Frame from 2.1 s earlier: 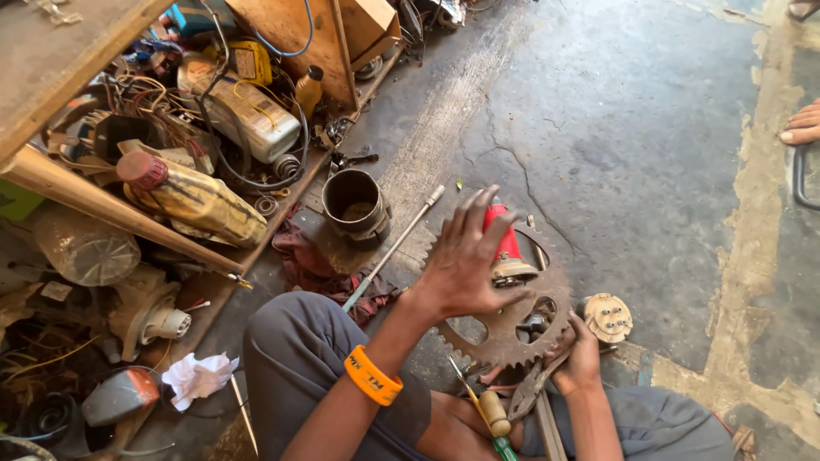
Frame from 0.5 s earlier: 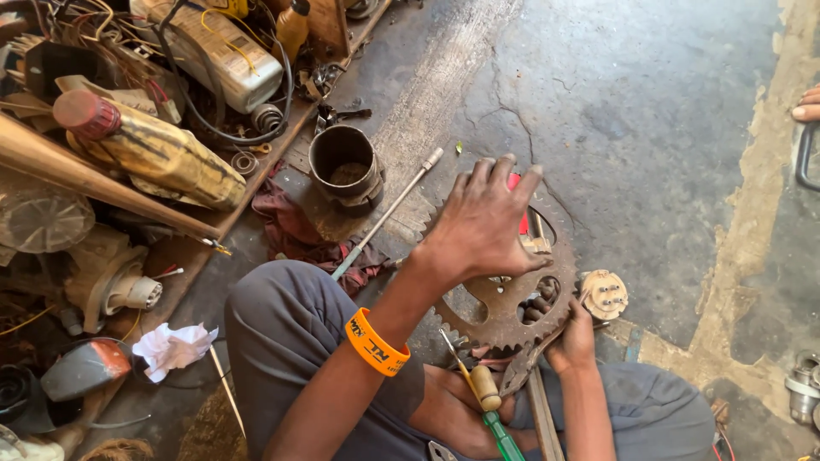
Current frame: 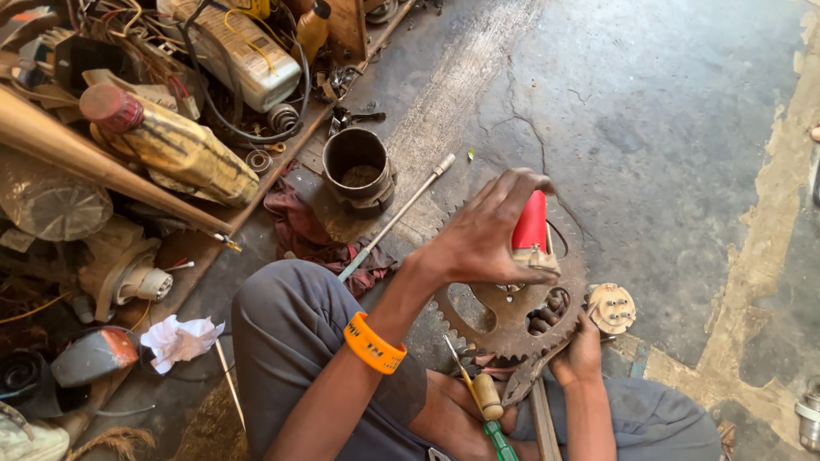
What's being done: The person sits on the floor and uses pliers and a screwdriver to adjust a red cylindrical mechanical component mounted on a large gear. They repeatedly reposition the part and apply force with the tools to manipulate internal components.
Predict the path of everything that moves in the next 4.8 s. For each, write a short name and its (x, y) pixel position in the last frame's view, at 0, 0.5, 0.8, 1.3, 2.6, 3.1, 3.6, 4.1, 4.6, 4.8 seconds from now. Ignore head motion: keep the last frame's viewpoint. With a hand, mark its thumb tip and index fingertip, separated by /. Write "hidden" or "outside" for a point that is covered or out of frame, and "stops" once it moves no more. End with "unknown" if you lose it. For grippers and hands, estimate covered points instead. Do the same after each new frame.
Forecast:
red cylindrical motor with metal flange: (530, 230) (529, 245) (528, 249) (526, 248) (529, 241) (522, 239) (521, 252) (552, 257) (534, 254) (532, 252)
metal pliers: (533, 368) (639, 389) (728, 335) (660, 245) (617, 245) (680, 277) (573, 413) (567, 414) (567, 413) (558, 405)
left hand: (553, 288)/(547, 182) (525, 307)/(553, 197) (520, 306)/(558, 204) (511, 302)/(554, 206) (512, 299)/(556, 203) (512, 295)/(553, 199) (523, 304)/(565, 221) (541, 308)/(576, 223) (520, 313)/(573, 205) (519, 296)/(572, 206)
right hand: (574, 299)/(557, 300) (771, 353)/(700, 349) outside outside/(749, 218) (715, 207)/(676, 228) outside/(760, 244) (610, 327)/(606, 344) (607, 328)/(603, 346) (596, 322)/(588, 335) (596, 319)/(588, 333)

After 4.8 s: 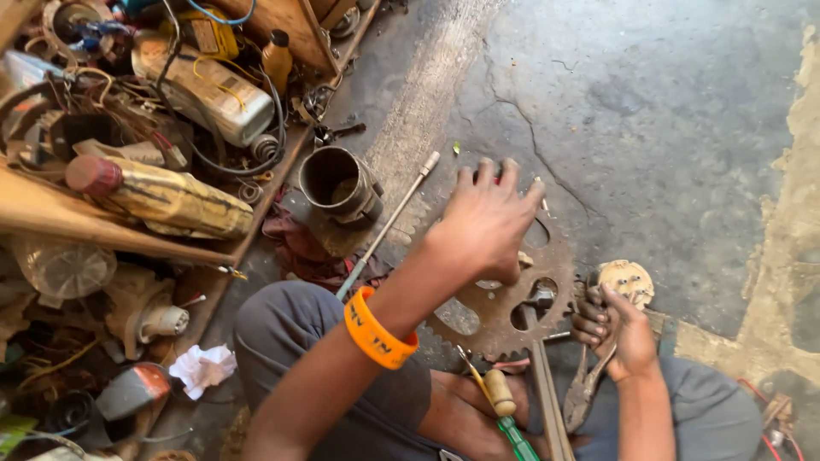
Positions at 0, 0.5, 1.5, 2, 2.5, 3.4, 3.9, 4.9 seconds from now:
red cylindrical motor with metal flange: (510, 230) (499, 226) (524, 218) (523, 213) (531, 214) stops
metal pliers: (586, 380) (595, 379) (528, 216) (482, 215) (520, 206) (510, 208) (529, 217) (565, 195)
left hand: (507, 276)/(540, 178) (519, 278)/(507, 179) (551, 276)/(525, 175) (552, 268)/(522, 167) (555, 270)/(526, 171) (557, 265)/(526, 172) stops
right hand: (611, 285)/(604, 302) (620, 282)/(613, 301) (604, 131)/(594, 171) (543, 121)/(559, 169) (593, 127)/(589, 168) (590, 123)/(587, 146) (604, 139)/(593, 154) (651, 149)/(622, 136)

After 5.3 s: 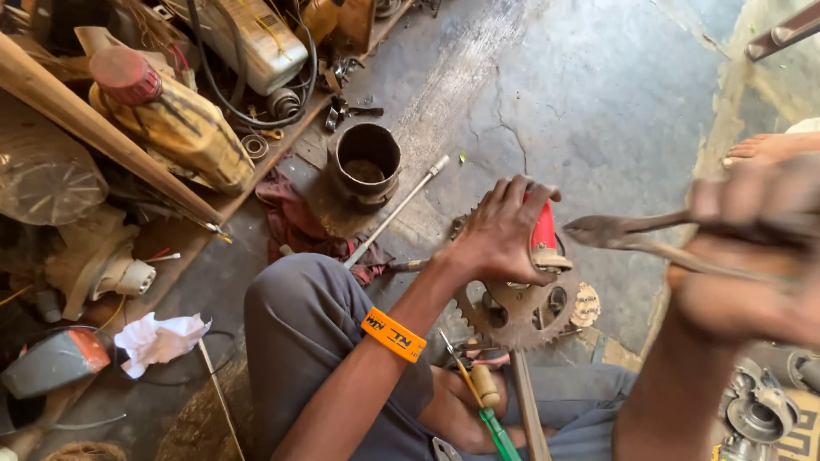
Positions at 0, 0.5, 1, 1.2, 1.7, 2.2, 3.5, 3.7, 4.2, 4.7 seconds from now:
red cylindrical motor with metal flange: (542, 233) (543, 229) (544, 227) (546, 238) (549, 229) (541, 228) (520, 226) stops
metal pliers: (647, 236) (608, 247) (627, 242) (646, 248) (615, 242) (639, 262) (547, 389) (546, 388) (542, 388) (545, 380)
left hand: (552, 281)/(555, 193) (550, 287)/(556, 194) (557, 281)/(558, 194) (555, 286)/(556, 198) (555, 280)/(558, 194) (553, 280)/(553, 192) (522, 219)/(530, 203) (524, 235)/(530, 206) (533, 238)/(530, 204) (517, 295)/(519, 171)
right hand: (776, 227)/(720, 205) (752, 235)/(710, 213) (771, 232)/(721, 210) (781, 236)/(728, 213) (707, 213)/(674, 194) (789, 264)/(743, 239) (579, 321)/(571, 332) (579, 319)/(572, 330) (575, 318)/(568, 329) (588, 309)/(574, 323)

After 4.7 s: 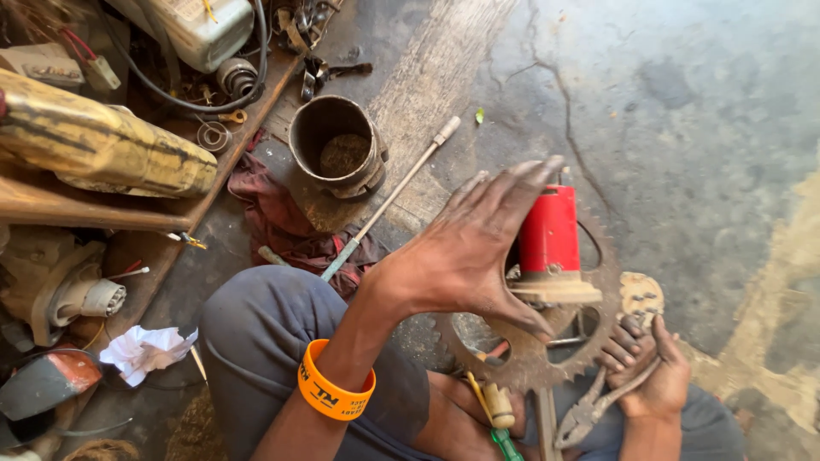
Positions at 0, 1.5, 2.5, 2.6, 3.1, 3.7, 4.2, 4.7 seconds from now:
red cylindrical motor with metal flange: (548, 239) (577, 248) (580, 244) (576, 244) (570, 250) (585, 273) (601, 374) (591, 326)
metal pliers: (597, 400) (766, 307) (679, 334) (743, 399) (769, 438) (582, 399) stops
left hand: (540, 334)/(544, 164) (573, 319)/(572, 160) (567, 313)/(572, 166) (566, 312)/(570, 163) (560, 327)/(569, 166) (595, 349)/(594, 232) (491, 279)/(633, 328) (486, 282)/(611, 286)
right hand: (661, 316)/(640, 333) outside outside outside outside (617, 333)/(599, 338) (613, 328)/(594, 331) (614, 330)/(594, 332)

